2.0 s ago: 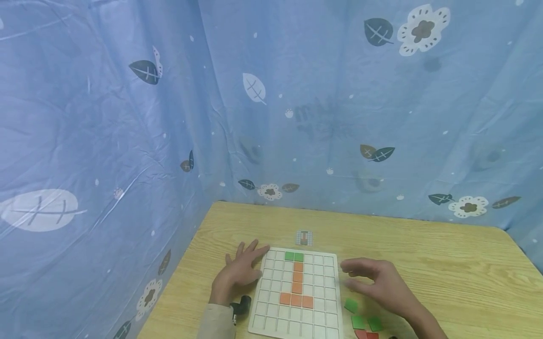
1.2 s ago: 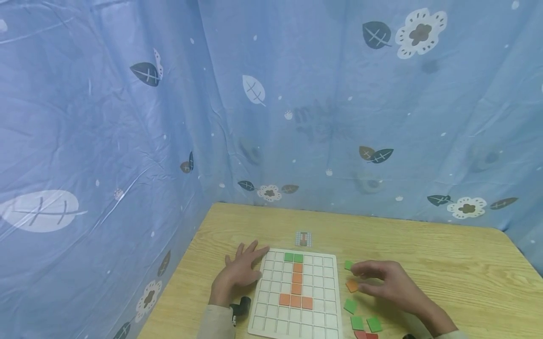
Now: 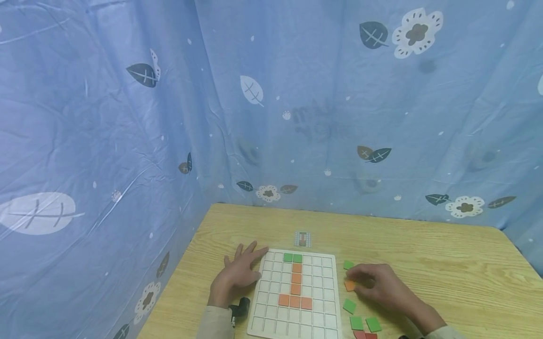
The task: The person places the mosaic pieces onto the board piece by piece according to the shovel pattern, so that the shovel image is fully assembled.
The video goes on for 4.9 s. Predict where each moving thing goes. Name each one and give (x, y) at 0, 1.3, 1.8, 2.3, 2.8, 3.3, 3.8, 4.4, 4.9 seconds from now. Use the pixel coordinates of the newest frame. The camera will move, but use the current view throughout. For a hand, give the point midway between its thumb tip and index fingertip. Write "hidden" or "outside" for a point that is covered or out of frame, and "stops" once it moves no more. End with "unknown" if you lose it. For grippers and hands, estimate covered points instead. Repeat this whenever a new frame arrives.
orange square tile: (350, 285) (352, 284) (351, 291) (340, 290) (326, 298) (316, 304) (308, 306) (298, 314) (295, 315)
right hand: (352, 285) (357, 286) (355, 291) (344, 291) (331, 299) (321, 306) (311, 309) (300, 315) (296, 316)

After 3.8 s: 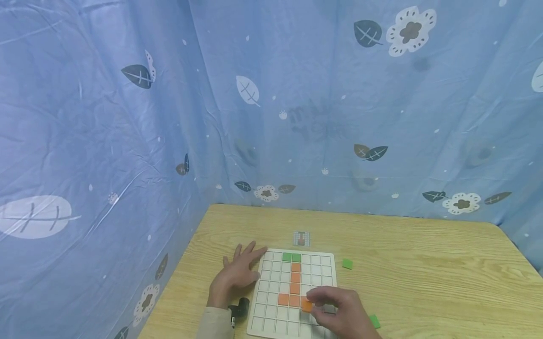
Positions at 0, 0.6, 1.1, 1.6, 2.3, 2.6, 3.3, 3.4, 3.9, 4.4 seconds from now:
orange square tile: (307, 305) (297, 313) stops
right hand: (310, 308) (299, 314) (295, 315) (293, 316) (292, 315) (301, 308) (344, 265) (349, 262) stops

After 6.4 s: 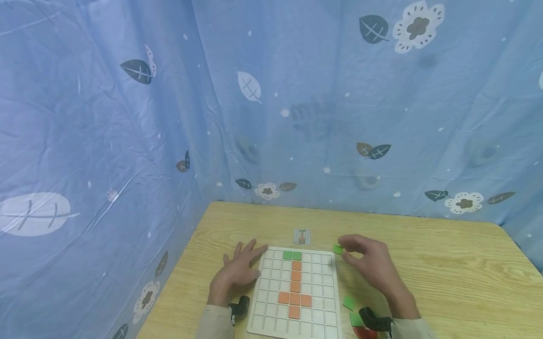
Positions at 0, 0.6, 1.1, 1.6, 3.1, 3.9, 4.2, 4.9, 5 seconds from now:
green square tile: (338, 250) (321, 248) (311, 253) (308, 256) stops
right hand: (343, 249) (325, 248) (315, 253) (310, 256) (349, 274) (367, 312) (376, 320) (378, 332) (378, 331)

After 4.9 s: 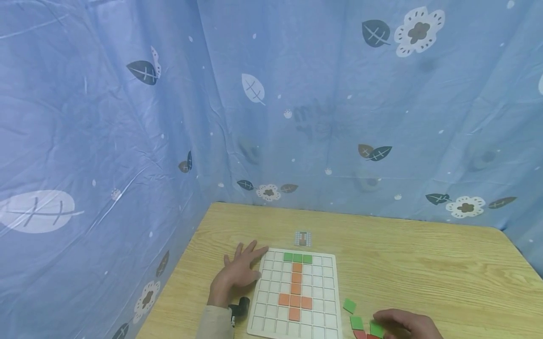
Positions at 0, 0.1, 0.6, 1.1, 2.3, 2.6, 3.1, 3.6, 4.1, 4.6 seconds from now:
green square tile: (377, 329) (377, 330) (376, 328) (374, 326) (330, 305) (315, 309) (298, 324) (292, 328) stops
right hand: (379, 334) (379, 334) (376, 335) (374, 332) (336, 306) (319, 311) (300, 325) (294, 330) stops

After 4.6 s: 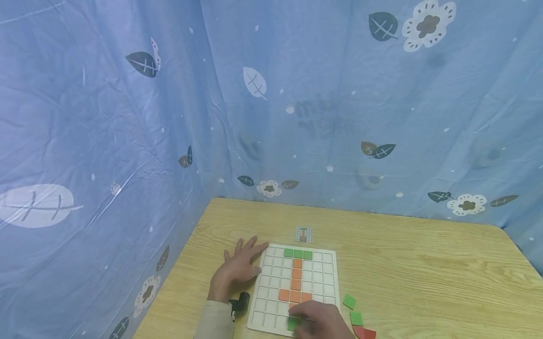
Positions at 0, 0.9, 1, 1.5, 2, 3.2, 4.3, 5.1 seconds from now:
green square tile: (350, 301) (350, 301) (350, 301) (349, 300) (350, 296) (339, 294) (309, 312) (304, 312)
right hand: (294, 323) (355, 296) (355, 295) (350, 301) (350, 300) (342, 296) (308, 314) (306, 314)

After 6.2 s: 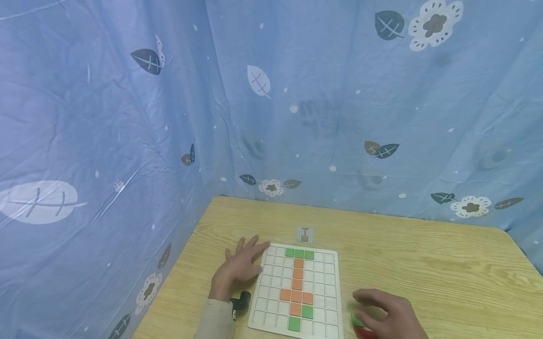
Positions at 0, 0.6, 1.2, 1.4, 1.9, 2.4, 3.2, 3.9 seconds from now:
green square tile: (357, 320) (357, 317) (355, 311) (356, 312) (355, 310) (343, 303) (312, 300) (295, 301)
right hand: (355, 308) (361, 317) (357, 314) (358, 314) (357, 313) (345, 304) (315, 302) (296, 305)

